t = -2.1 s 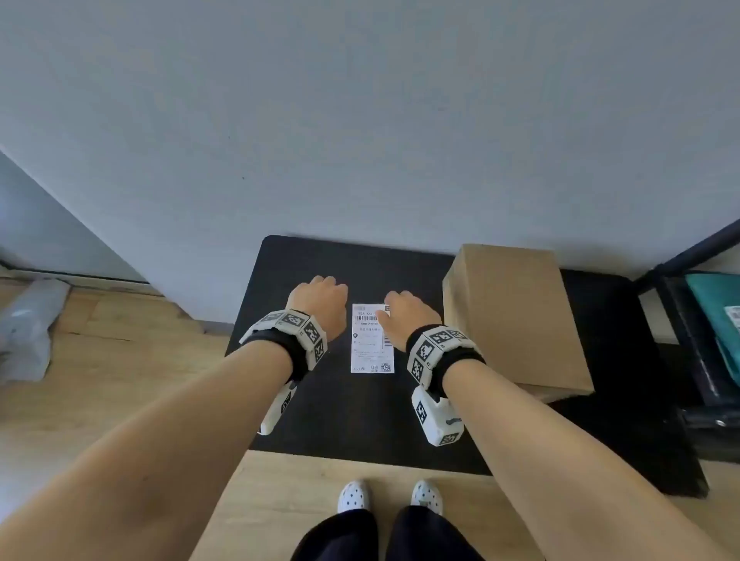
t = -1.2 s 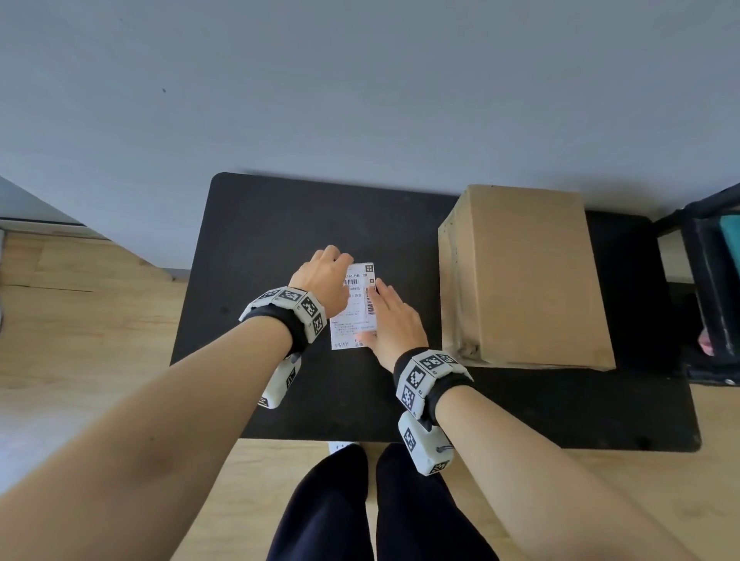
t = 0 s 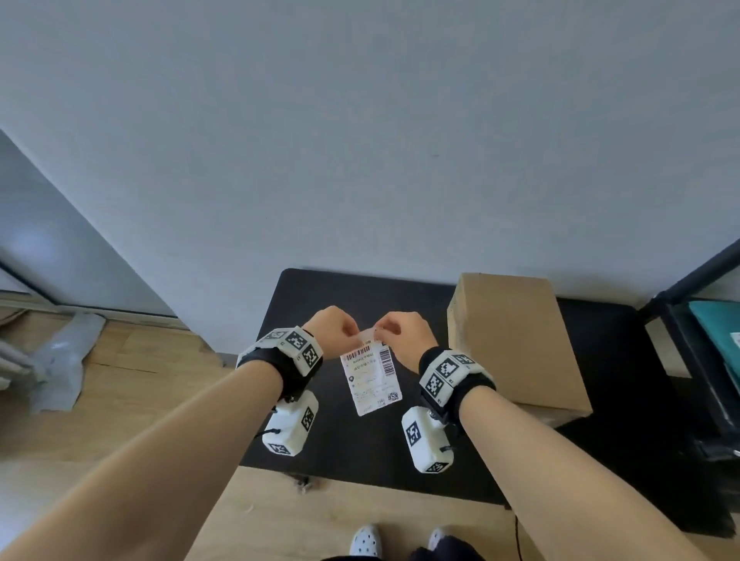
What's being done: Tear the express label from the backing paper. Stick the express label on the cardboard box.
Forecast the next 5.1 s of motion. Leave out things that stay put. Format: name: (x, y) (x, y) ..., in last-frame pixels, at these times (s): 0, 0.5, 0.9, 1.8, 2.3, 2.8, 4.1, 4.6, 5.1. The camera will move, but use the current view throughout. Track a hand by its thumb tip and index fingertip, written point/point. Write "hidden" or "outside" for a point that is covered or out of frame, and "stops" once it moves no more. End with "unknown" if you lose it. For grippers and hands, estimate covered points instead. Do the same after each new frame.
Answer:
white printed express label: (370, 374) (368, 329) (378, 350) (378, 363) (380, 362) (412, 318) (420, 311) (450, 282) (482, 278)
white backing paper: hidden (368, 331) (378, 351) (378, 363) (380, 362) (389, 335) (402, 380) stops
left hand: (361, 338)/(359, 344) (352, 315)/(359, 326) (366, 297)/(367, 313) (385, 303)/(385, 314) (381, 308)/(384, 316) (359, 328)/(364, 335) (434, 335)/(400, 314) (464, 317)/(437, 283) (460, 274)/(456, 276)
right hand: (376, 331)/(372, 333) (352, 318)/(354, 311) (364, 312)/(363, 305) (384, 312)/(378, 309) (389, 312)/(383, 311) (426, 298)/(421, 302) (447, 287)/(442, 288) (475, 268)/(470, 269) (527, 244)/(519, 253)

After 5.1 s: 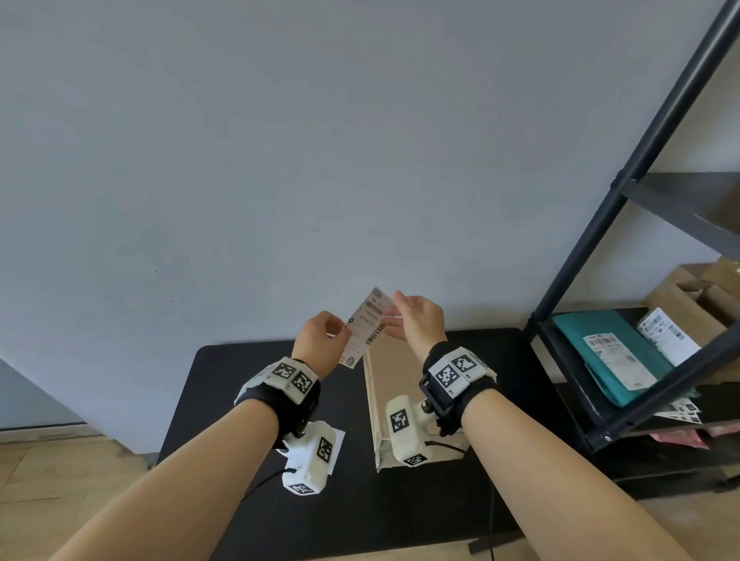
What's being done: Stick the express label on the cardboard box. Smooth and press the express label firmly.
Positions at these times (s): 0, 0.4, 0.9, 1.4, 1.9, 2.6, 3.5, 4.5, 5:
white printed express label: (365, 327) (395, 343) (410, 366) (414, 370) stops
left hand: (347, 327)/(344, 329) (381, 359)/(379, 355) (401, 383)/(385, 371) (402, 383)/(388, 366) (404, 385)/(392, 366) (412, 429)/(407, 392) (404, 433)/(402, 398) (405, 436)/(398, 406) (413, 439)/(402, 396)
right hand: (395, 293)/(394, 301) (409, 360)/(413, 351) (425, 375)/(428, 373) (427, 378)/(435, 369) (427, 379)/(438, 366) (410, 425)/(406, 395) (412, 418)/(407, 389) (399, 362)/(389, 345) (408, 365)/(402, 343)

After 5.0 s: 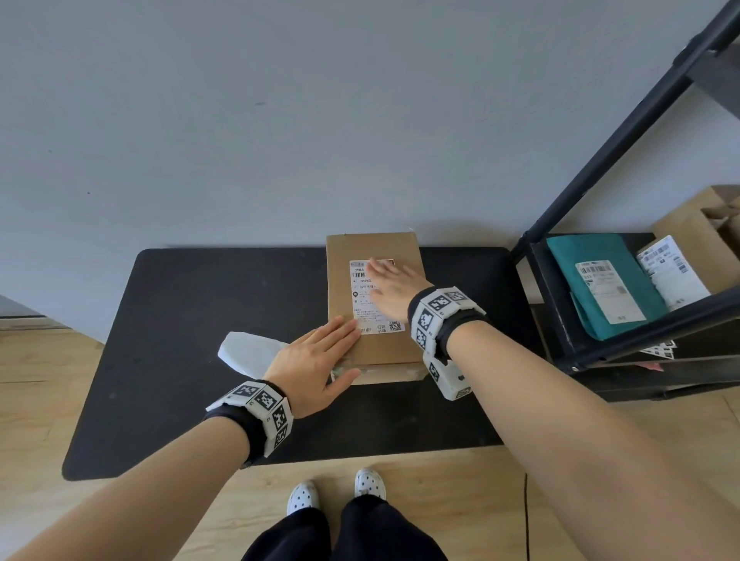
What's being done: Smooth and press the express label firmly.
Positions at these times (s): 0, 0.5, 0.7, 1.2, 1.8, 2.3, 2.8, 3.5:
left hand: (365, 371)/(361, 322) (359, 371)/(359, 326) (359, 372)/(359, 326) (357, 371)/(359, 326) (359, 374)/(361, 327) (367, 368)/(365, 326) (361, 327)/(365, 310) (362, 325)/(360, 262)
right hand: (372, 288)/(369, 262) (393, 294)/(389, 266) (359, 312)/(352, 282) (372, 327)/(368, 296) (373, 354)/(369, 318) (400, 353)/(397, 319) (407, 345)/(399, 325) (386, 285)/(384, 262)

